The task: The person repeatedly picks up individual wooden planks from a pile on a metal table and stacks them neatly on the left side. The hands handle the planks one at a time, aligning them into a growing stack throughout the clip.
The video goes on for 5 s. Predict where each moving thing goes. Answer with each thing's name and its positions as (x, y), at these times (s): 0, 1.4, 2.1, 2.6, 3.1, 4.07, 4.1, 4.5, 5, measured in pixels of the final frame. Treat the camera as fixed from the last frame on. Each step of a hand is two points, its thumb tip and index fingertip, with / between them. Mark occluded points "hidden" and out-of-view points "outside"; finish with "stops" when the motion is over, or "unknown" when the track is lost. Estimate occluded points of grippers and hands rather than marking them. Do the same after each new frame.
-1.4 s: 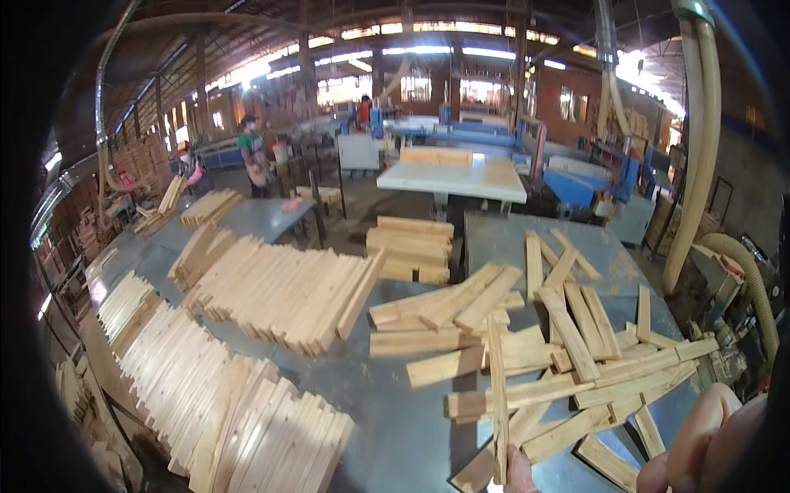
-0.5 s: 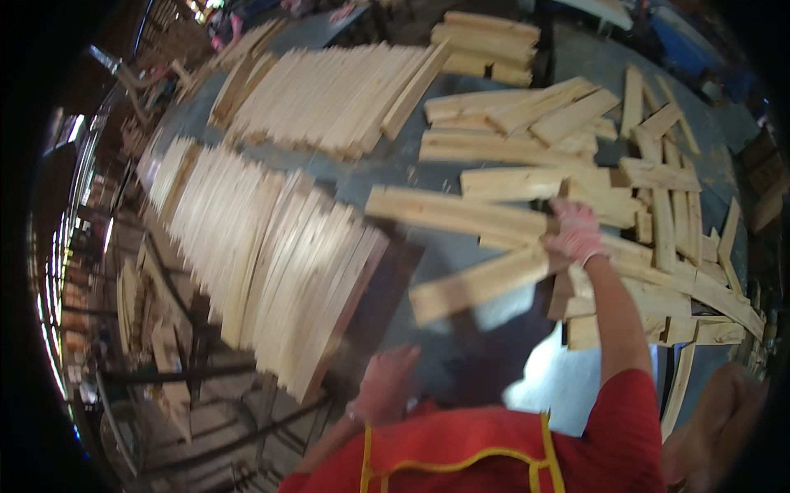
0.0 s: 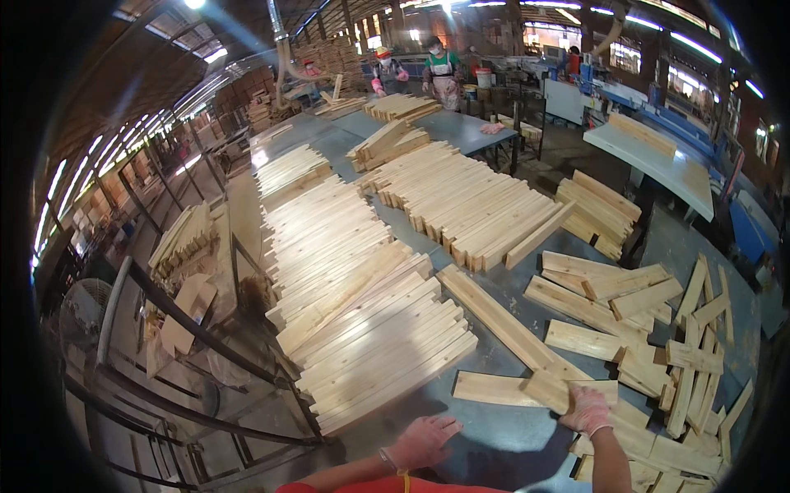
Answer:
pale wooden plank: (525, 391) (547, 400) (504, 396) (469, 392) (455, 389) hidden hidden hidden hidden
pale wooden plank: (580, 407) (446, 388) (442, 391) hidden hidden hidden hidden hidden hidden
long wide wooden plank: (506, 323) (506, 323) (506, 323) (506, 323) (516, 332) (491, 325) (488, 328) (378, 359) (355, 330)
left hand: (448, 450)/(459, 426) (403, 422)/(411, 405) (402, 426)/(412, 409) (432, 443)/(428, 413) (421, 423)/(427, 408) (421, 427)/(428, 412) (424, 430)/(430, 413) (385, 430)/(390, 410) (373, 414)/(376, 382)
right hand: (560, 422)/(574, 388) (509, 429)/(527, 396) (524, 438)/(536, 390) (461, 402)/(465, 403) (559, 373)/(574, 349) (563, 394)/(545, 393) (566, 399)/(543, 398) (435, 425)/(431, 414) (387, 422)/(401, 403)

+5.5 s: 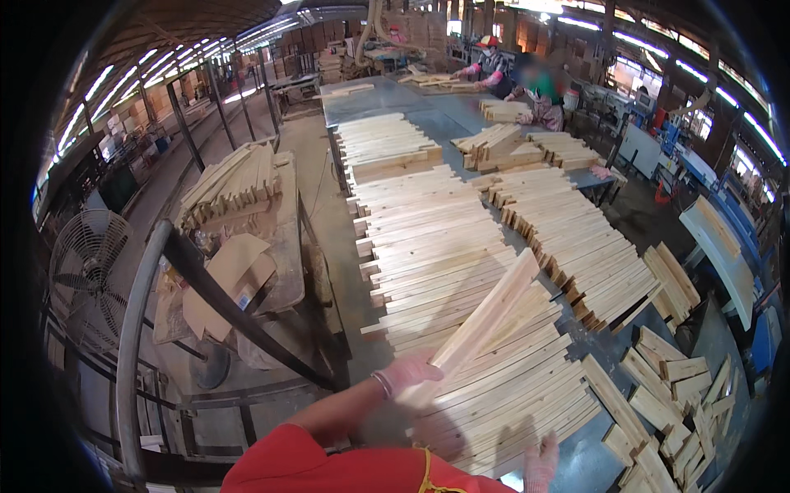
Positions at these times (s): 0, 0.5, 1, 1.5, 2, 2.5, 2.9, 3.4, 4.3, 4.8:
bundle of wooden planks: hidden hidden (557, 449) (557, 449) (532, 450) (547, 461) (576, 446) (562, 457) (523, 445) (537, 433)
left hand: (442, 376)/(448, 360) (431, 377)/(421, 357) (437, 393)/(426, 382) outside/(476, 491) (410, 435)/(410, 438) (529, 438)/(513, 433) (577, 450)/(560, 424) (527, 453)/(546, 435) (427, 457)/(430, 464) (424, 448)/(439, 464)
right hand: (530, 446)/(553, 434) (500, 448)/(515, 447) (491, 463)/(507, 452) (554, 468)/(558, 458) (555, 446)/(560, 440) (571, 448)/(567, 441) (607, 446)/(613, 437) (562, 487)/(585, 469) (536, 470)/(538, 458) (544, 473)/(546, 463)

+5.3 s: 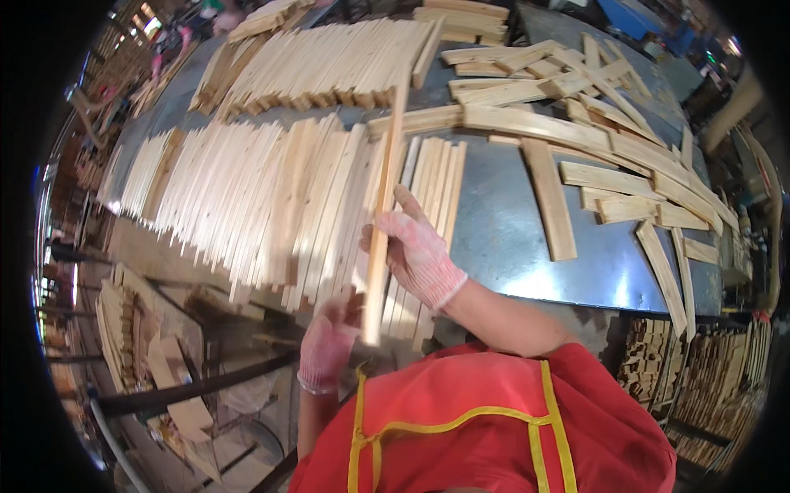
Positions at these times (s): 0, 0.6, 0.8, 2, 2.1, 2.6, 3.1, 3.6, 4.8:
long wooden plank: (386, 203) (561, 162) (599, 122) (599, 83) stops
pale wooden plank: (611, 180) (611, 180) (611, 180) (504, 201) (468, 189) (467, 201) (467, 201) hidden hidden
pale wooden plank: hidden (640, 192) (640, 192) (640, 192) (640, 192) (593, 179) (594, 188) (506, 196) (443, 227)
pale wooden plank: hidden hidden hidden (566, 127) (566, 127) (566, 127) (575, 129) (579, 149) (455, 227)
left hand: (360, 311)/(359, 290) (446, 267)/(426, 236) (436, 264)/(422, 238) (470, 251)/(444, 227) (469, 243)/(451, 220) (443, 242)/(437, 220) (544, 251)/(534, 213) (514, 300)/(489, 276) (448, 280)/(426, 256)
right hand: (391, 209)/(388, 194) (568, 207)/(562, 191) (618, 142)/(611, 139) (495, 267)/(494, 245) (467, 296)/(460, 272) (590, 196)/(582, 167) (591, 156)/(583, 125) (586, 184)/(578, 159) (548, 195)/(543, 179)

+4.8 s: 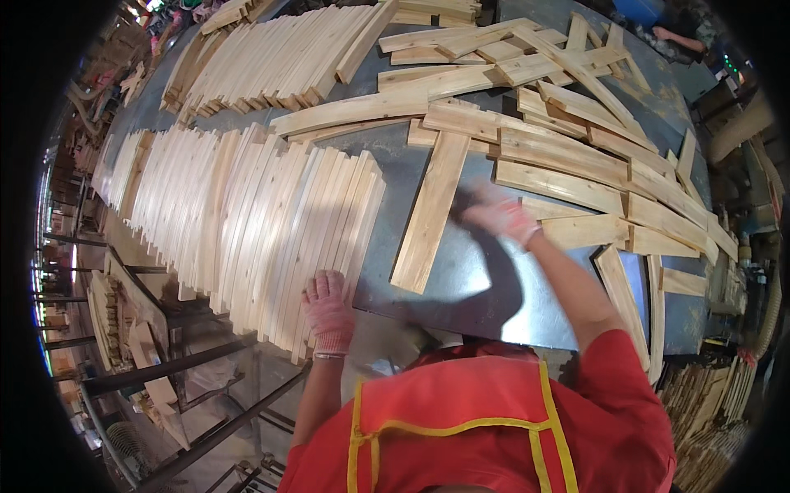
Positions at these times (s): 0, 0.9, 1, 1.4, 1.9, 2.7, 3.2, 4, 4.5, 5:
wide wooden plank: (431, 210) (300, 205) (292, 218) (328, 204) (581, 185) (595, 234) (595, 234) hidden hidden hidden
pale wooden plank: (558, 187) (512, 180) (464, 228) (356, 257) (350, 263) (350, 263) (350, 263) hidden hidden hidden
pale wooden plank: hidden hidden hidden hidden hidden (546, 164) (434, 226) (378, 248) (372, 277) hidden
pale wooden plank: hidden hidden hidden hidden hidden (662, 252) (662, 252) (640, 254) (516, 224) (402, 231)
wide knotty wooden plank: hidden hidden hidden hidden hidden hidden hidden (663, 257) (634, 248) (568, 238)
left hand: (350, 296)/(327, 270) (277, 311)/(260, 273) (283, 323)/(259, 289) (326, 324)/(296, 294) (440, 307)/(428, 268) (501, 297)/(488, 269) (425, 243)/(422, 239) (423, 287)/(412, 246) (529, 290)/(515, 252) (388, 302)/(378, 273)
right hand: (472, 214)/(475, 192) (497, 195)/(521, 158) (449, 217)/(468, 197) (362, 297)/(356, 278) (548, 253)/(537, 240) (586, 214)/(570, 199) (531, 285)/(507, 276) (625, 275)/(639, 267) (651, 262)/(658, 233) (570, 249)/(571, 225)

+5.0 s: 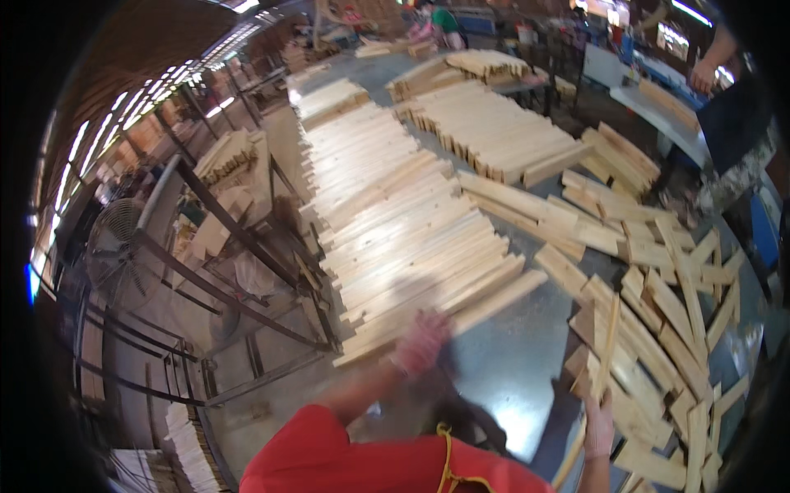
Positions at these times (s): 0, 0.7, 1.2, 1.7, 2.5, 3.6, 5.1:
pale wooden plank: (488, 308) (450, 312) (450, 312) (450, 312) hidden hidden hidden
wide knotty wooden plank: (595, 388) (561, 356) (599, 362) (616, 407) (616, 407) (518, 411) (455, 318)
pale wooden plank: (620, 367) (620, 367) (620, 367) (603, 358) (519, 355) (452, 325) hidden
pale wooden plank: hidden (610, 380) (610, 380) (610, 380) (610, 380) (610, 380) (475, 312)
left hand: (438, 345)/(449, 322) (504, 402)/(510, 401) (532, 385)/(533, 387) (540, 424)/(535, 413) (522, 382)/(510, 365) (504, 436)/(524, 400) (435, 360)/(448, 342)
right hand: (591, 397)/(603, 386) (539, 397)/(534, 384) (559, 439)/(547, 421) (638, 398)/(654, 370) (492, 396)/(515, 379) (573, 419)/(588, 384) (509, 402)/(525, 385)

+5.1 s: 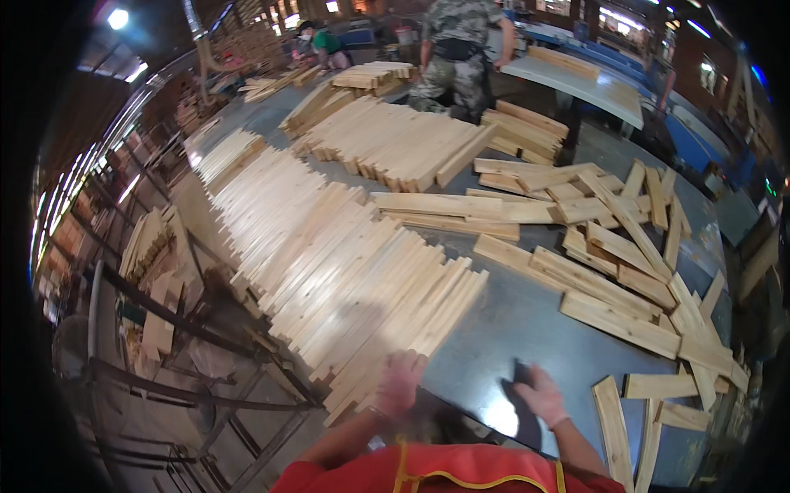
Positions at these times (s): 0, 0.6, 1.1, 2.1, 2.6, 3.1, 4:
pale wooden plank: (444, 323) (460, 341) hidden hidden hidden hidden hidden
short wooden plank: (612, 431) (607, 381) (491, 329) (450, 344) hidden hidden hidden
pale wooden plank: (695, 345) (695, 345) (636, 353) (464, 341) (444, 347) hidden hidden
pale wooden plank: (621, 324) (621, 324) (621, 324) (595, 379) (526, 382) (491, 362) (458, 347)
pale wooden plank: hidden hidden hidden hidden (598, 325) (581, 336) (481, 358)
short wooden plank: hidden hidden hidden hidden (686, 352) (686, 352) (611, 396)
left hand: (422, 379)/(428, 358) (558, 421)/(559, 385) (463, 375)/(459, 358) (434, 390)/(436, 359) (469, 421)/(478, 390) (473, 413)/(476, 390) (503, 420)/(516, 386)
right hand: (507, 392)/(515, 371) (602, 390)/(617, 351) (598, 351)/(606, 319) (572, 383)/(598, 377) (605, 342)/(611, 309) (576, 340)/(579, 324) (580, 411)/(575, 388)

